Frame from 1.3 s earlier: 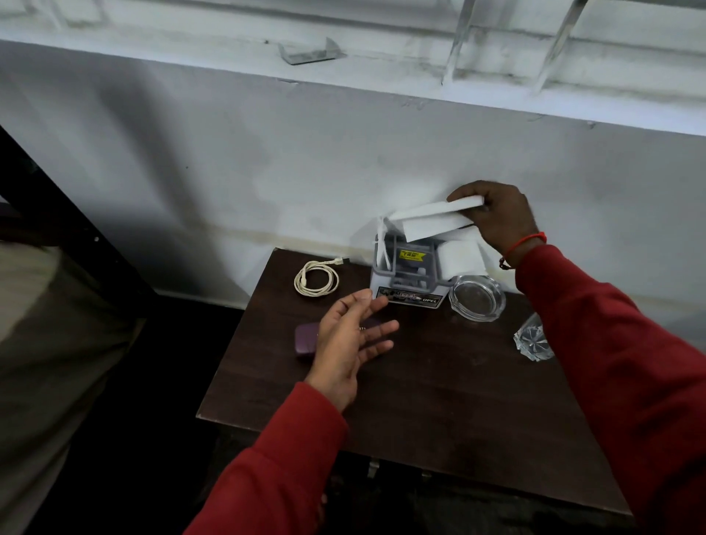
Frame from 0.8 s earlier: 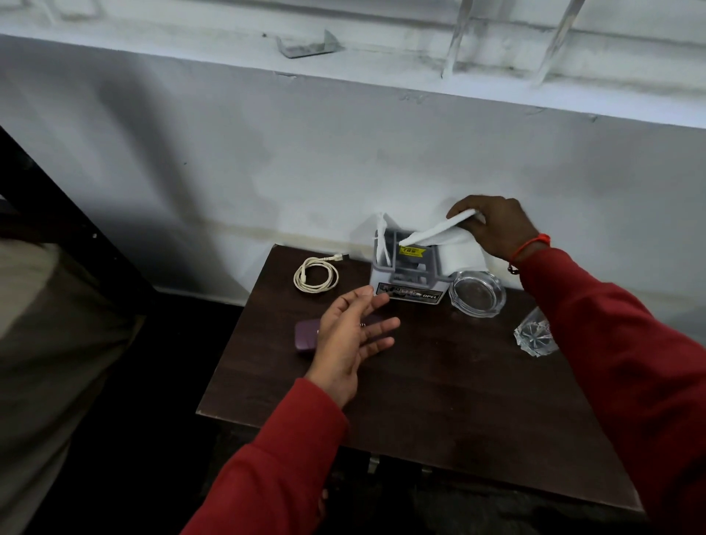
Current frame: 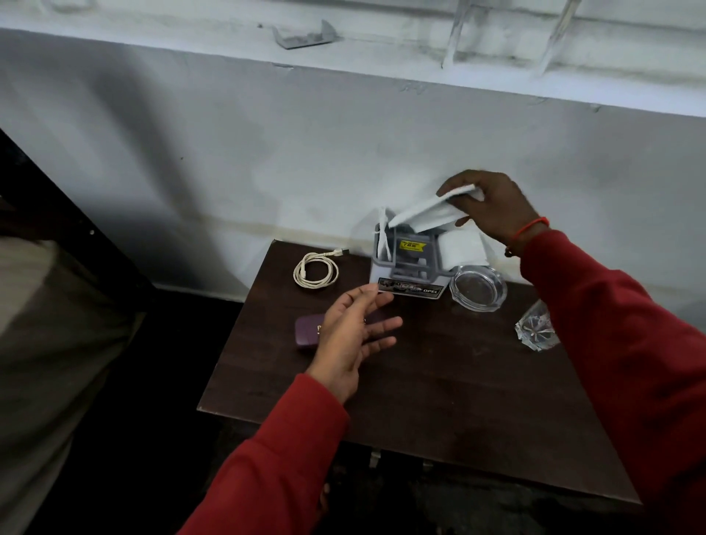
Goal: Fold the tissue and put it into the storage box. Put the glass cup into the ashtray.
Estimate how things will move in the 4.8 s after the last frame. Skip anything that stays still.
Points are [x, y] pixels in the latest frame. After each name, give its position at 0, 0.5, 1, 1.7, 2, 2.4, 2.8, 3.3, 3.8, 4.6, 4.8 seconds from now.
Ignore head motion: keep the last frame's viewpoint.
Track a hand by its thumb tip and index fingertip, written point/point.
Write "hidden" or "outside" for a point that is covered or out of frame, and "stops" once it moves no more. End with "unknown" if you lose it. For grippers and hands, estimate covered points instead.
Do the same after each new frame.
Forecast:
white folded tissue: [434, 210] [408, 284] [411, 277] [447, 213] [436, 215] [440, 218] [430, 224] [415, 223] [422, 222] stops
purple glasses case: [312, 331] [312, 331] [312, 331] [312, 331] [312, 331] [312, 331] [312, 331] [312, 331] [312, 331] [343, 336] [341, 327]
left hand: [376, 283]/[381, 283] [380, 281]/[378, 271] [394, 282]/[398, 285] [372, 280]/[380, 280] [372, 281]/[385, 284] [376, 282]/[390, 286] [380, 283]/[394, 288] [379, 283]/[391, 287] [379, 279]/[385, 279] [370, 368]/[360, 318] [379, 375]/[358, 314]
right hand: [455, 199]/[444, 195] [437, 267]/[423, 264] [439, 258]/[421, 252] [471, 211]/[473, 200] [458, 207]/[455, 198] [466, 207]/[455, 204] [454, 213]/[440, 212] [428, 221]/[419, 208] [449, 232]/[445, 210] [583, 370]/[566, 350] [572, 381]/[553, 364]

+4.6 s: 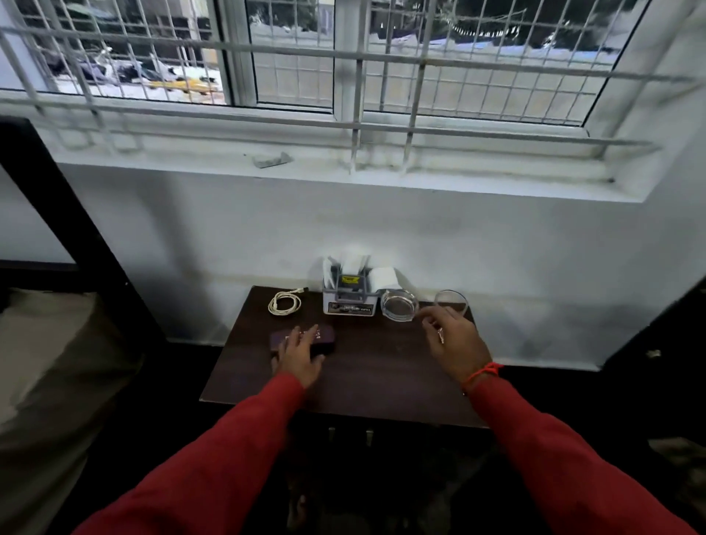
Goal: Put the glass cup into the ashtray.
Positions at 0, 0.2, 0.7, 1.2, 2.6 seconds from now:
clear glass cup: [449, 306] [449, 306] [449, 306] [449, 306] [402, 288]
purple glasses case: [302, 339] [302, 336] [340, 334] stops
left hand: [321, 357]/[314, 326] [329, 366]/[313, 326] [363, 370]/[350, 328] [353, 365]/[341, 331] [358, 349]/[348, 318]
right hand: [427, 325]/[419, 316] [428, 335]/[418, 328] [416, 341]/[408, 332] [434, 316]/[474, 292] [394, 293]/[420, 271]

